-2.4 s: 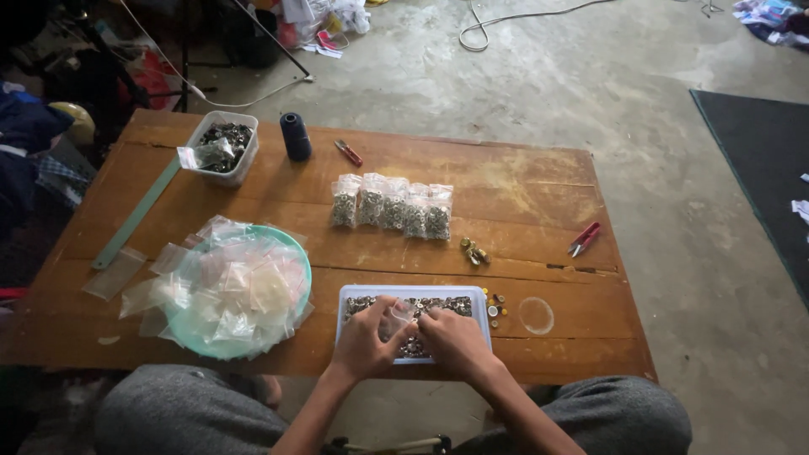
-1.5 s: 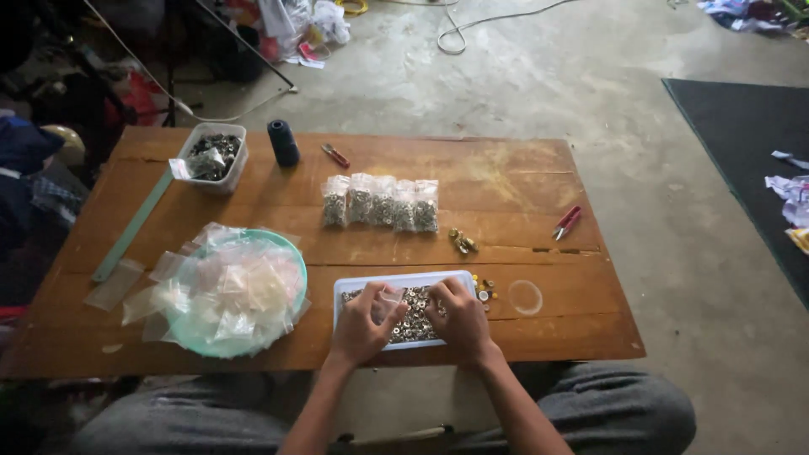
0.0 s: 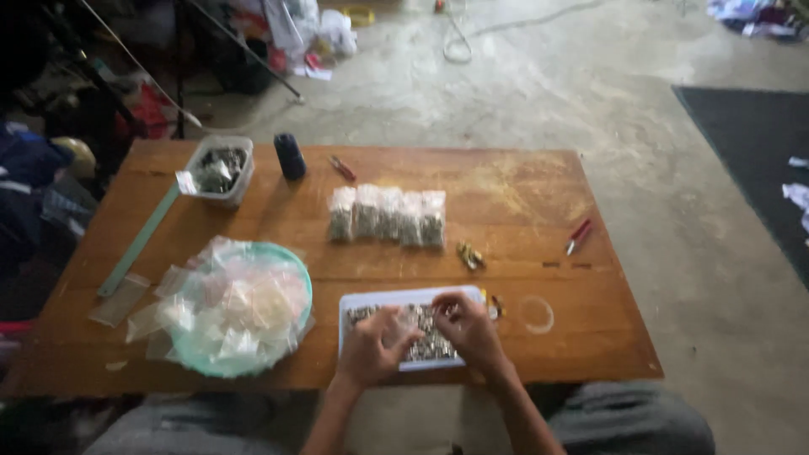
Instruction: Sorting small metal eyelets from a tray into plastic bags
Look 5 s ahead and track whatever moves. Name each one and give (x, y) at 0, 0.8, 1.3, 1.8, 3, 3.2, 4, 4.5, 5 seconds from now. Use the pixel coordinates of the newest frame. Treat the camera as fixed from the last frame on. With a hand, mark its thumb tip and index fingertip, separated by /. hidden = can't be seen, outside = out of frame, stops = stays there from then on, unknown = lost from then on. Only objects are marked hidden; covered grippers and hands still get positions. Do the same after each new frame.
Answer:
left hand: (421, 335)/(404, 318) (414, 330)/(397, 314) (406, 324)/(399, 315) (408, 328)/(399, 318) (411, 329)/(400, 317) (411, 329)/(400, 317) (416, 335)/(400, 316) stops
right hand: (436, 313)/(434, 306) (448, 304)/(440, 295) (434, 314)/(428, 314) (464, 289)/(433, 297) (421, 334)/(420, 329) (427, 330)/(421, 324) (424, 323)/(425, 316) (428, 322)/(430, 316) (431, 319)/(432, 315)

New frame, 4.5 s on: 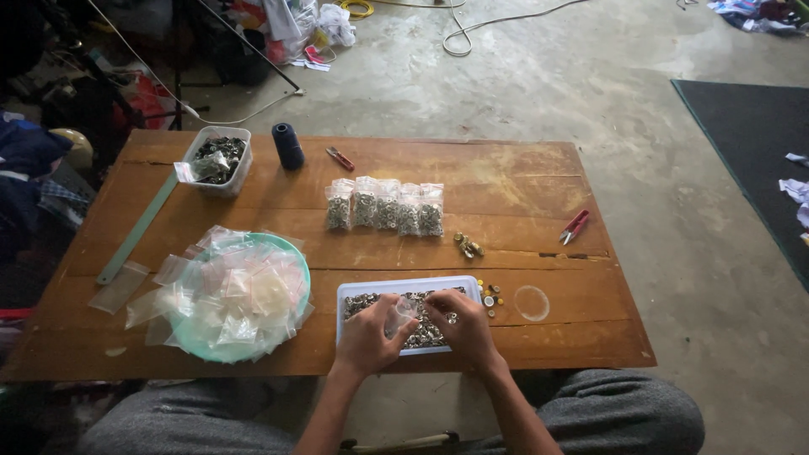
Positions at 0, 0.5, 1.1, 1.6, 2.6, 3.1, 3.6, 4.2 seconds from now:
left hand: (415, 322)/(401, 307) (416, 326)/(400, 308) (418, 328)/(406, 311) (406, 313)/(399, 301) stops
right hand: (425, 310)/(427, 304) (428, 307)/(430, 303) (421, 318)/(425, 315) (413, 318)/(415, 305) (422, 306)/(421, 297) (425, 308)/(419, 300) (425, 301)/(423, 296) (429, 296)/(426, 287)

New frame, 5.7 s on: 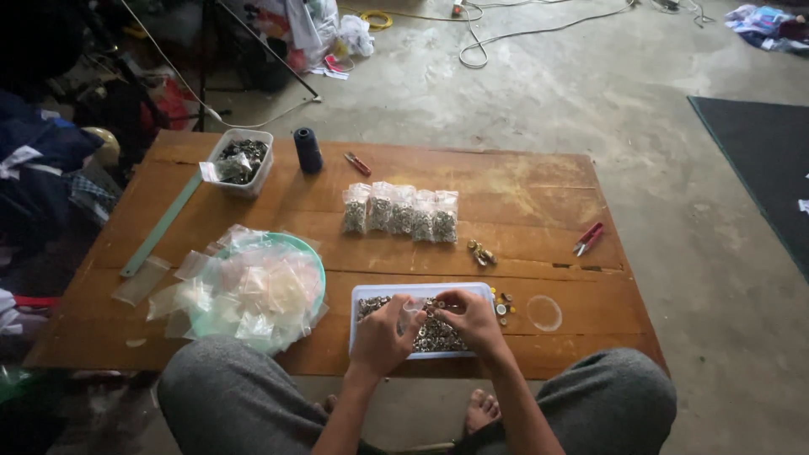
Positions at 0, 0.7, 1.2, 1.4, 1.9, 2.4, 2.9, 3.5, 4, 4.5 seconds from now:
left hand: (422, 314)/(413, 305) (422, 314)/(413, 305) (422, 314)/(412, 305) (422, 314)/(414, 305) (426, 316)/(413, 304) (435, 326)/(422, 303) (441, 329)/(426, 308) (430, 315)/(412, 297) (422, 319)/(406, 295) (429, 319)/(419, 299)

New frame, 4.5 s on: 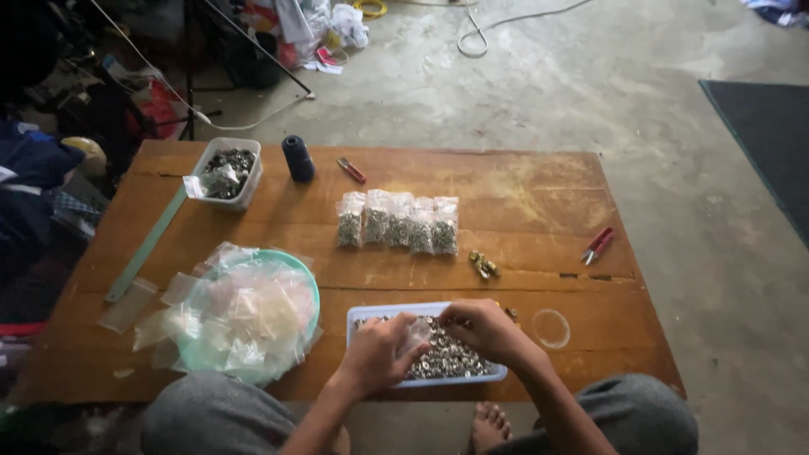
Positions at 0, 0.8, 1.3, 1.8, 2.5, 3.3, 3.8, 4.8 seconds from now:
small clear zip bag: (415, 337) (419, 347) (391, 330) (408, 326) (418, 334) (419, 349) (411, 338) (414, 340)
left hand: (428, 348)/(416, 325) (432, 356)/(421, 336) (399, 324)/(396, 317) (422, 341)/(421, 315) (425, 347)/(428, 331) (435, 362)/(428, 334) (427, 338)/(420, 329) (431, 347)/(415, 339)
right hand: (443, 329)/(443, 327) (433, 341)/(434, 332) (443, 334)/(446, 331) (439, 344)/(435, 340) (438, 334)/(444, 334) (431, 343)/(434, 342) (433, 320)/(431, 313) (432, 341)/(429, 339)

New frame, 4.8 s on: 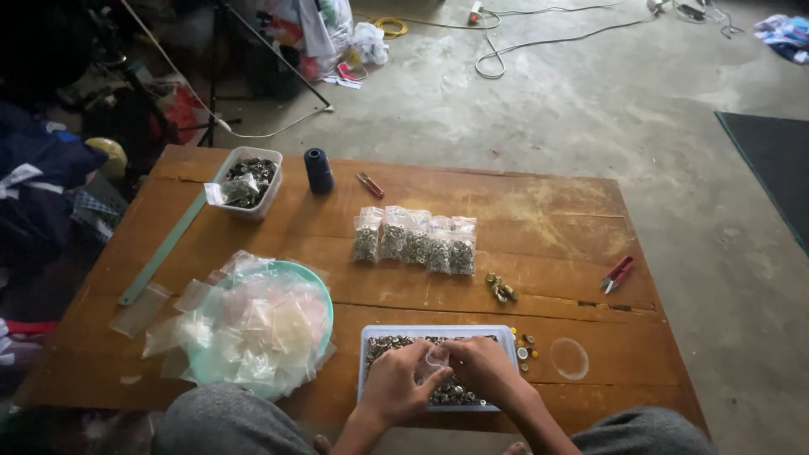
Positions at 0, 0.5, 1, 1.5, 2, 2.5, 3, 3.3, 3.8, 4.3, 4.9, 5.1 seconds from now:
small clear zip bag: (432, 364) (425, 357) (436, 366) (437, 364) (437, 368) (439, 370) (442, 373) (441, 373) (420, 345) (423, 350) (426, 354) (428, 356)
left hand: (450, 373)/(433, 364) (443, 362)/(425, 354) (449, 374)/(433, 363) (450, 371)/(431, 367) (452, 376)/(439, 364) (455, 380)/(440, 365) (457, 383)/(442, 370) (459, 382)/(442, 371) (443, 354)/(428, 336) (444, 360)/(433, 346) (440, 363)/(429, 346) (442, 368)/(431, 354)
right hand: (448, 365)/(445, 363) (449, 346)/(449, 339) (448, 355)/(443, 341) (448, 359)/(439, 346) (448, 365)/(445, 356) (453, 375)/(449, 366) (452, 367)/(455, 360) (451, 363)/(450, 365) (444, 392)/(436, 366) (448, 370)/(437, 360) (453, 363)/(451, 364) (458, 351)/(455, 347)

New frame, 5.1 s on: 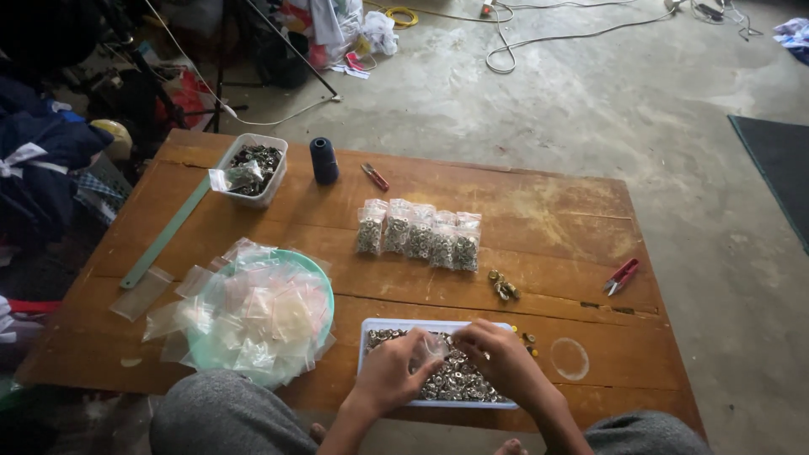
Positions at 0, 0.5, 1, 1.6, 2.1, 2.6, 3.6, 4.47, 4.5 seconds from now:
small clear zip bag: (429, 351) (435, 361) (441, 360) (442, 363) (441, 366) (442, 366) (442, 351) (422, 351) (422, 350)
left hand: (442, 364)/(431, 349) (454, 372)/(442, 353) (451, 380)/(443, 365) (457, 390)/(451, 374) (457, 383)/(459, 362) (461, 382)/(452, 377) (458, 367)/(455, 351) (450, 364)/(439, 326) (450, 365)/(439, 326)
right hand: (459, 347)/(456, 344) (443, 367)/(442, 352) (453, 358)/(450, 351) (452, 358)/(451, 353) (453, 364)/(448, 355) (455, 361)/(452, 354) (454, 367)/(458, 350) (453, 367)/(458, 363) (452, 366)/(458, 364)

